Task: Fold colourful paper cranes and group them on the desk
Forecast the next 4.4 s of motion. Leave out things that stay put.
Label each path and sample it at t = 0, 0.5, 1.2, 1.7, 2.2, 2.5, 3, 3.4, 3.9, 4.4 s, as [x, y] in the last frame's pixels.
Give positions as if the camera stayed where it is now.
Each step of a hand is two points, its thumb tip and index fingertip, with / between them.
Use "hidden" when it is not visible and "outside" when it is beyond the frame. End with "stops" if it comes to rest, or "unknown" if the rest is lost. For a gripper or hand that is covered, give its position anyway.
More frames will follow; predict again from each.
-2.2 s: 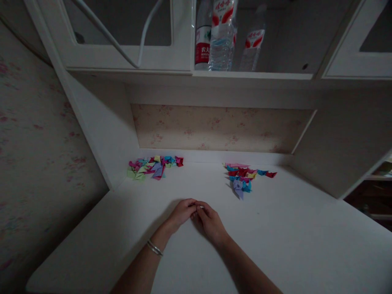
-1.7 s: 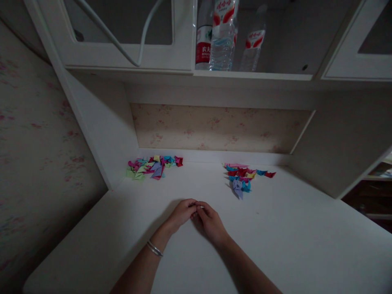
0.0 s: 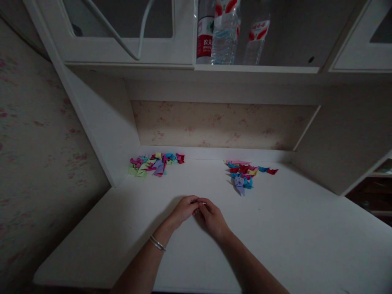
lavender folded paper piece: [159, 167] [159, 167] [159, 167] [159, 167] [159, 167] [160, 164] [161, 165] [162, 163] [191, 188] [209, 187]
left hand: [200, 205]/[204, 205] [175, 183]/[176, 185] [163, 173]/[161, 175] [161, 173]/[158, 174] [161, 172]/[156, 174] [162, 171]/[156, 174] [160, 172]/[156, 173] [157, 163]/[155, 164] [188, 177]/[187, 181] [207, 193]/[208, 198]
right hand: [201, 203]/[195, 202] [197, 205]/[193, 208] [197, 206]/[192, 211] [197, 206]/[192, 210] [197, 206]/[192, 210] [197, 207]/[192, 210] [196, 207]/[192, 210] [196, 207]/[192, 211] [203, 200]/[198, 198] [205, 197]/[199, 206]

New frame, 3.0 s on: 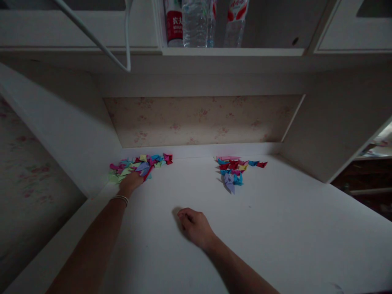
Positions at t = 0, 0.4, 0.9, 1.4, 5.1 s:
lavender folded paper piece: [144, 169] [142, 167] [173, 195] [193, 191] [191, 191]
left hand: [144, 176]/[140, 178] [136, 168]/[135, 168] [169, 182]/[169, 186] [191, 198]/[193, 203] [190, 201]/[192, 205]
right hand: [181, 214]/[177, 218] [181, 214]/[177, 218] [187, 207]/[183, 203] [188, 204]/[183, 214] [187, 206]/[186, 215]

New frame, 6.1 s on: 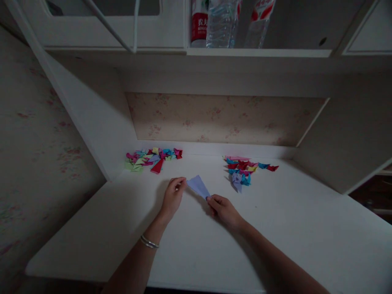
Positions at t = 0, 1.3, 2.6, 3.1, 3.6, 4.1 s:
lavender folded paper piece: [198, 187] [225, 154] [240, 157] stops
left hand: [188, 183]/[188, 180] [219, 151]/[217, 152] [234, 155]/[232, 154] [234, 151]/[231, 151] [216, 157]/[217, 158] [208, 191]/[210, 191]
right hand: [208, 198]/[211, 210] [221, 187]/[223, 197] [219, 196]/[218, 199] [219, 194]/[219, 200] [219, 192]/[219, 201] [209, 198]/[208, 203]

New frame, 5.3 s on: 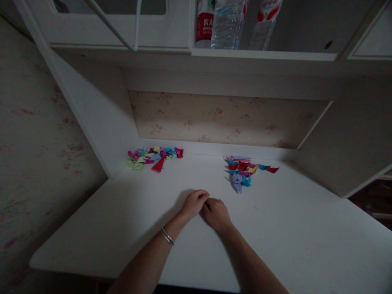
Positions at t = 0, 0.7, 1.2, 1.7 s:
left hand: [208, 195]/[211, 197] [203, 192]/[205, 192] [203, 189]/[205, 189] [205, 190]/[206, 194]
right hand: [205, 203]/[203, 206] [184, 172]/[181, 172] [163, 162]/[162, 159] [173, 156]/[171, 155]

